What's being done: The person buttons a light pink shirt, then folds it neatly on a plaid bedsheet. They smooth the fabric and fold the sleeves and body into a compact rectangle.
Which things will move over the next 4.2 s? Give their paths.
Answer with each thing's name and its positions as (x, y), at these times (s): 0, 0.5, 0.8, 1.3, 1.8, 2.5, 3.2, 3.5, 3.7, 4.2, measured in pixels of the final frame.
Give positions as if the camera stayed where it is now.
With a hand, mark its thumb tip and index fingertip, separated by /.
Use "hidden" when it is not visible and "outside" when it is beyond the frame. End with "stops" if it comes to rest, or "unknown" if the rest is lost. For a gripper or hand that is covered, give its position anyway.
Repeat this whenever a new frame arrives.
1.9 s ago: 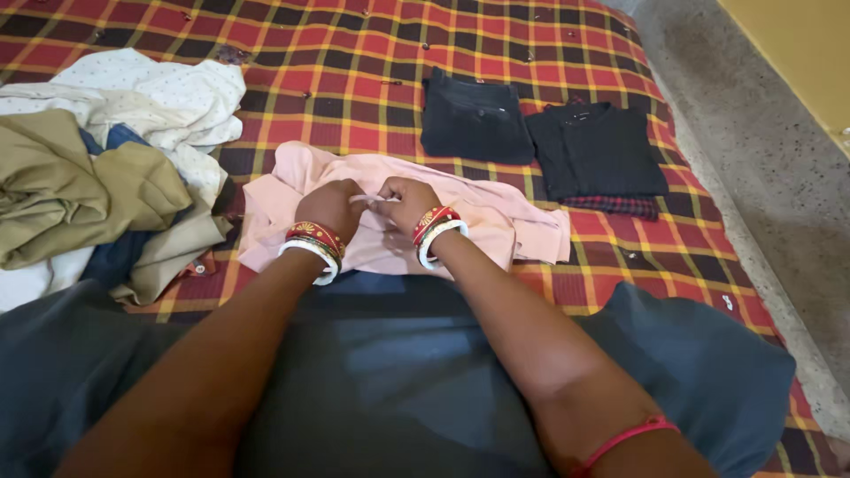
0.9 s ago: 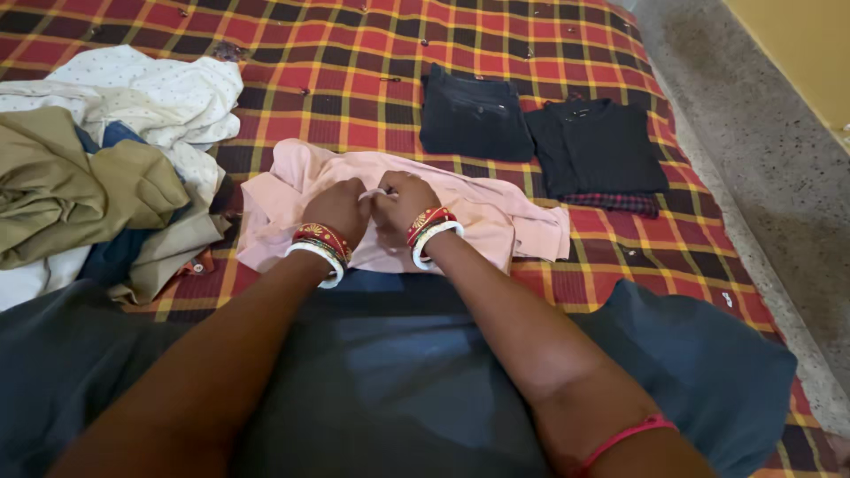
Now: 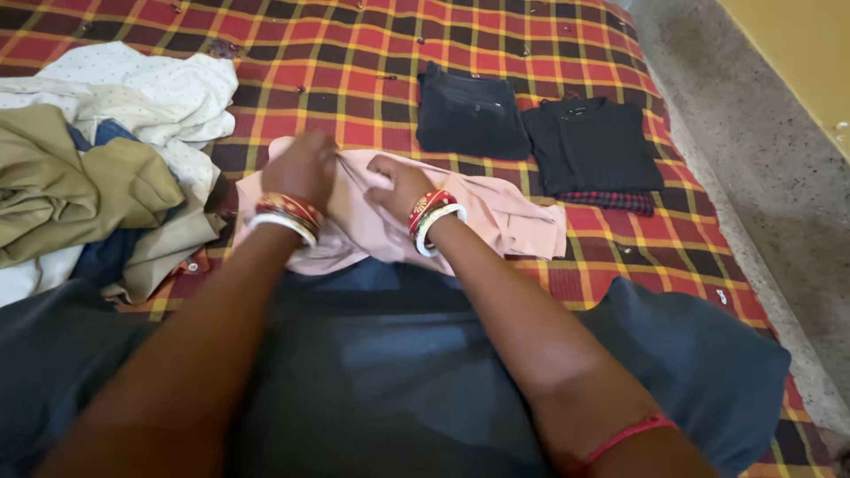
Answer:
left hand: (333, 153)/(332, 147) (280, 201)/(277, 197) (354, 204)/(354, 202) (346, 206)/(346, 198) (345, 206)/(346, 195) (345, 217)/(349, 213) (334, 207)/(341, 203) (337, 201)/(334, 204) (348, 204)/(346, 204) (341, 209)/(349, 208)
right hand: (368, 194)/(373, 177) (388, 229)/(384, 209) (391, 226)/(389, 207) (432, 191)/(439, 184) (391, 208)/(389, 185) (404, 208)/(401, 195) (372, 215)/(367, 197) (369, 233)/(368, 221) (364, 222)/(367, 215) (367, 218)/(364, 198)

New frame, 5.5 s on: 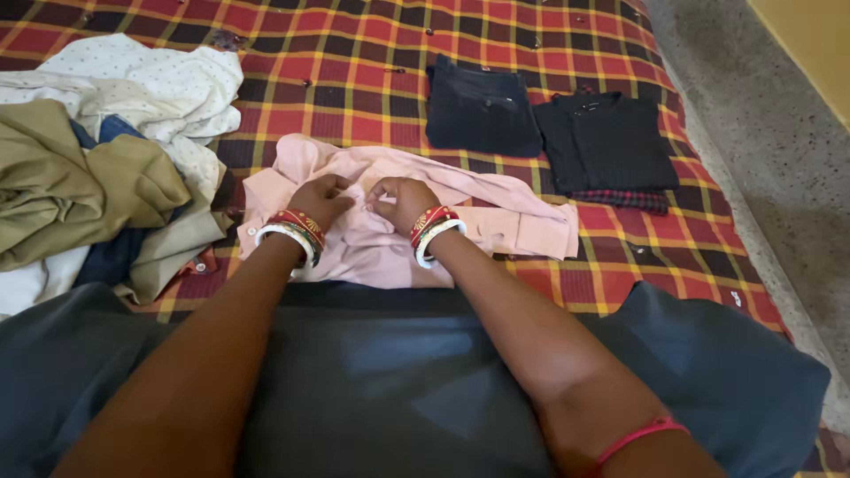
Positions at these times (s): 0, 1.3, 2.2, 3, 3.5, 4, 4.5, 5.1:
left hand: (350, 201)/(345, 191) (353, 192)/(346, 189) (368, 204)/(361, 190) (370, 196)/(366, 195) (372, 193)/(366, 190) (359, 175)/(358, 171) (309, 207)/(310, 202) (355, 193)/(350, 187)
right hand: (368, 208)/(374, 205) (366, 201)/(372, 198) (376, 201)/(382, 196) (377, 197)/(379, 191) (383, 190)/(385, 185) (367, 191)/(373, 183) (390, 214)/(392, 204) (381, 198)/(403, 173)

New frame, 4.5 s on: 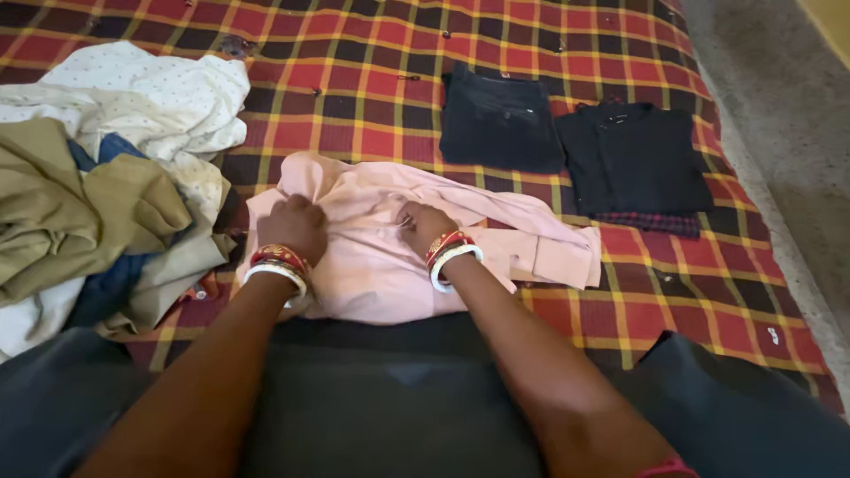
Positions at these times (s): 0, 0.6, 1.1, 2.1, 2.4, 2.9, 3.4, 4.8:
light pink button-up shirt: (392, 239) (393, 240) (391, 239) (391, 241) (391, 241) (394, 240) (394, 240) (438, 225)
left hand: (318, 227)/(318, 221) (365, 214)/(360, 206) (369, 211)/(363, 206) (381, 219)/(373, 203) (382, 219)/(384, 205) (385, 216)/(379, 214) (383, 211)/(374, 213) (317, 267)/(319, 235)
right hand: (401, 234)/(403, 223) (392, 218)/(415, 192) (385, 247)/(384, 234) (387, 217)/(392, 212) (389, 223)/(383, 200) (391, 218)/(397, 212) (391, 213)/(399, 209) (476, 238)/(483, 212)

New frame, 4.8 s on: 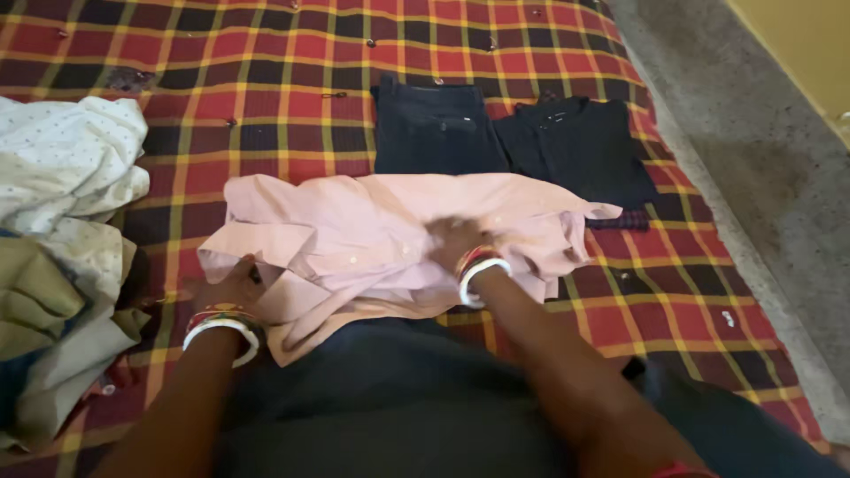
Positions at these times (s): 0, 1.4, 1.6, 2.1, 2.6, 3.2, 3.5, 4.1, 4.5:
light pink button-up shirt: (392, 246) (408, 262) (408, 262) (482, 188) (406, 103) (357, 185) (340, 188) (286, 178) (344, 121)
left hand: (263, 312)/(261, 275) (340, 204)/(357, 185) (353, 211)/(345, 172) (369, 312)/(362, 277) (307, 127)/(286, 95) (278, 159)/(288, 162) (304, 140)/(315, 137) (83, 121)/(99, 113) (69, 128)/(93, 118)
right hand: (434, 256)/(438, 226) (388, 209)/(372, 160) (405, 170)/(401, 160) (635, 26)/(624, 10) (633, 63)/(634, 56) (392, 202)/(395, 175) (367, 179)/(348, 161) (394, 295)/(401, 240) (477, 217)/(504, 180)

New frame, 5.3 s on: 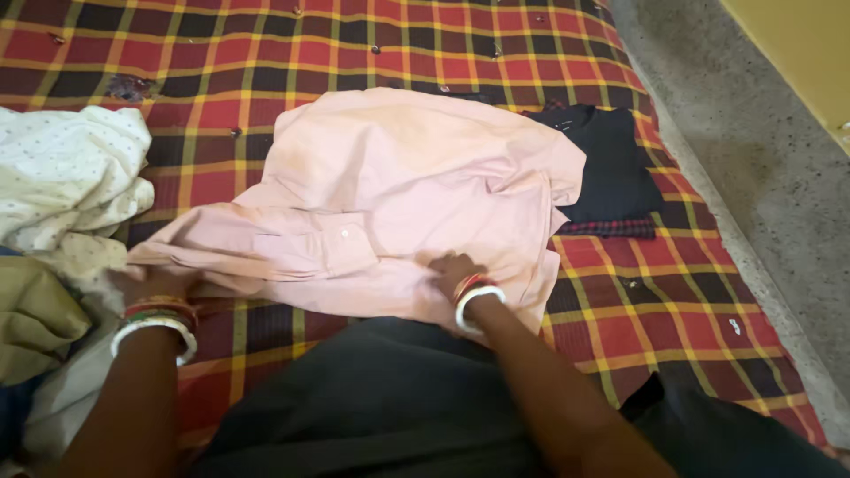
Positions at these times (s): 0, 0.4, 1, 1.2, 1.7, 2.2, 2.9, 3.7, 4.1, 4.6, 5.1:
light pink button-up shirt: (398, 212) (379, 177) (424, 223) (420, 224) (389, 236) (392, 237) (394, 235) (382, 253) (390, 260) stops
left hand: (175, 250)/(134, 255) (71, 151)/(43, 123) (373, 271)/(354, 270) (287, 256)/(279, 263) (259, 251)/(253, 245) (242, 269)/(231, 265) (232, 284)/(215, 275) (233, 354)/(221, 342) (204, 260)/(141, 243) (159, 247)/(143, 240) (204, 175)/(159, 142)
right hand: (424, 278)/(435, 254) (571, 145)/(568, 139) (418, 238)/(416, 225) (395, 310)/(392, 279) (402, 303)/(402, 279) (415, 322)/(408, 324) (359, 328)/(362, 299) (313, 346)/(314, 329) (416, 256)/(422, 224) (405, 242)/(415, 208) (390, 225)/(392, 190)

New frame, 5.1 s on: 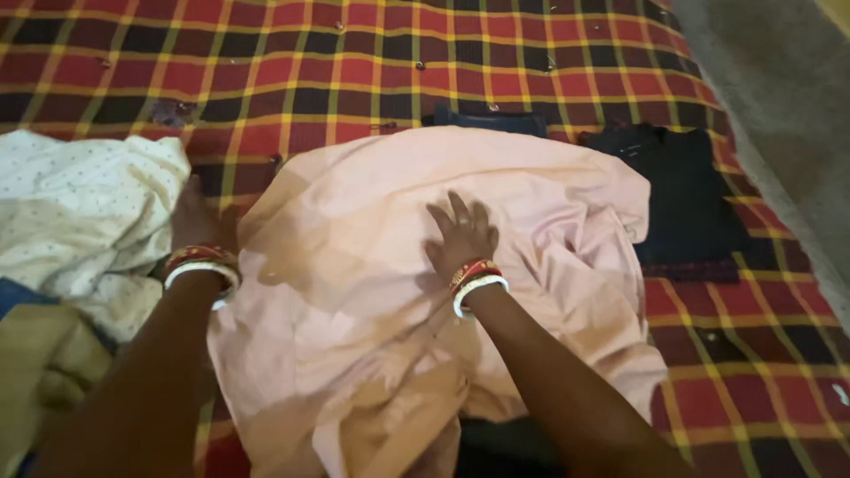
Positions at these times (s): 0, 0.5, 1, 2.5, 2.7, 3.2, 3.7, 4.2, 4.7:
light pink button-up shirt: (432, 285) (426, 279) (416, 262) (390, 266) (386, 261) (373, 263) (363, 255) (385, 252) (393, 261)
left hand: (236, 202)/(190, 170) (257, 221)/(216, 188) (262, 226)/(219, 186) (212, 369)/(186, 300) (318, 316)/(308, 258) (422, 382)/(428, 315) (446, 390)/(441, 363) (440, 313)/(431, 306) (448, 306)/(438, 301)
right hand: (429, 250)/(432, 211) (401, 243)/(406, 201) (375, 249)/(364, 210) (608, 344)/(630, 320) (577, 293)/(610, 277) (578, 250)/(584, 251) (552, 286)/(562, 299) (574, 323)/(572, 315) (562, 378)/(559, 351)

